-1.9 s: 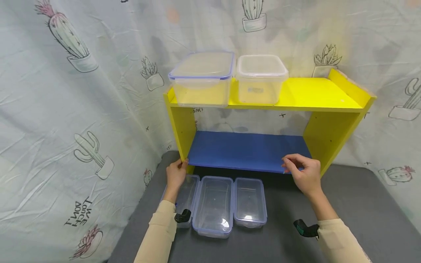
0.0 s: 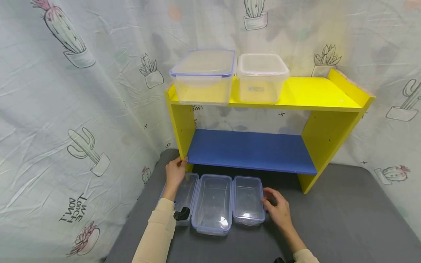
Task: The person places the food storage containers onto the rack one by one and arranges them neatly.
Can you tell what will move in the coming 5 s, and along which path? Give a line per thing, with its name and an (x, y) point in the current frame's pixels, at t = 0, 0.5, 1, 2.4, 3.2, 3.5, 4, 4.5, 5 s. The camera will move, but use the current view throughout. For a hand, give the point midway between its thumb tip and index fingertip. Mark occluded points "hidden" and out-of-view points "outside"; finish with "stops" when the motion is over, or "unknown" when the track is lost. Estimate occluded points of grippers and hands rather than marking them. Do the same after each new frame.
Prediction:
clear food container with blue-rimmed lid: (249, 200) (248, 200) (249, 200) (263, 196) (270, 198) (275, 195) (282, 189) (290, 179) (301, 171)
right hand: (261, 196) (259, 203) (261, 203) (278, 202) (287, 205) (295, 203) (303, 199) (312, 189) (323, 182)

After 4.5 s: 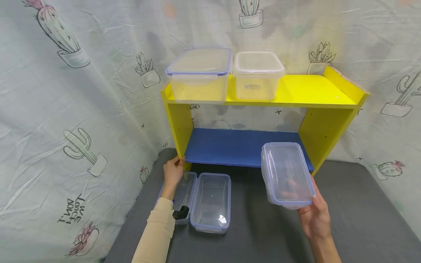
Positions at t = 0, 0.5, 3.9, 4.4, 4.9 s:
clear food container with blue-rimmed lid: (287, 175) (297, 167) hidden (323, 92) (322, 89)
right hand: (308, 185) (319, 178) unknown

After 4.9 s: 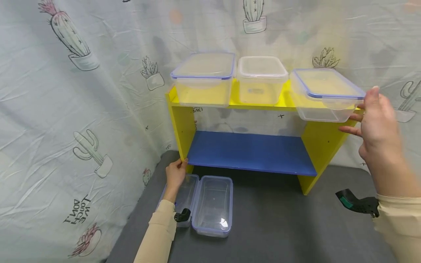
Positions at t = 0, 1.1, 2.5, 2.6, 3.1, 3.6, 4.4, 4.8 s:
clear food container with blue-rimmed lid: (326, 94) (313, 84) (311, 81) stops
right hand: (367, 89) (322, 97) (364, 103) (368, 109) (352, 131) (333, 149) (317, 168) (316, 168)

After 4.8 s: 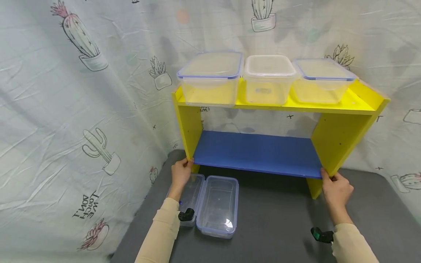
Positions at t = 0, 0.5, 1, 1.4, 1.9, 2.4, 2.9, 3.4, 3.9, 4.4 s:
clear lidded container with blue sticker: (187, 200) (187, 200) (187, 200) (187, 200) (187, 200) (184, 197) (183, 197) (183, 197) (179, 193) (185, 190)
left hand: (191, 159) (189, 159) (176, 167) (168, 181) (163, 194) (165, 203) (165, 202) (162, 202) (156, 202) (160, 199)

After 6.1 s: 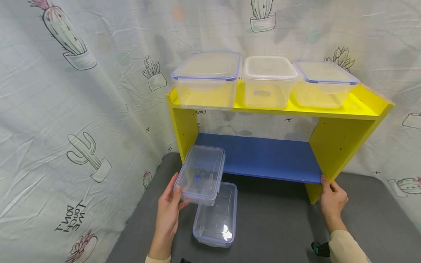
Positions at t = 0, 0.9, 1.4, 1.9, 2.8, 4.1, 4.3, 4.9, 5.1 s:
clear lidded container with blue sticker: (201, 175) (206, 162) (208, 157) (207, 157) (210, 152) (214, 144) stops
left hand: (176, 181) (183, 167) (187, 161) (189, 169) (208, 172) (215, 176) (212, 183) (210, 197) (208, 202)

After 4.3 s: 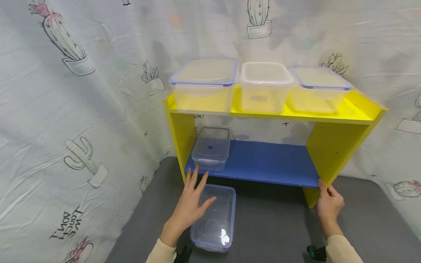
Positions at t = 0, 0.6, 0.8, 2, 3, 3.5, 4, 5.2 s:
long clear container with blue-rimmed lid: (214, 217) (214, 217) (214, 217) (214, 217) (215, 217) (216, 217) (223, 217) (228, 221)
left hand: (210, 187) (207, 202) (206, 206) (195, 216) (198, 226) (198, 223) (199, 221) (207, 224)

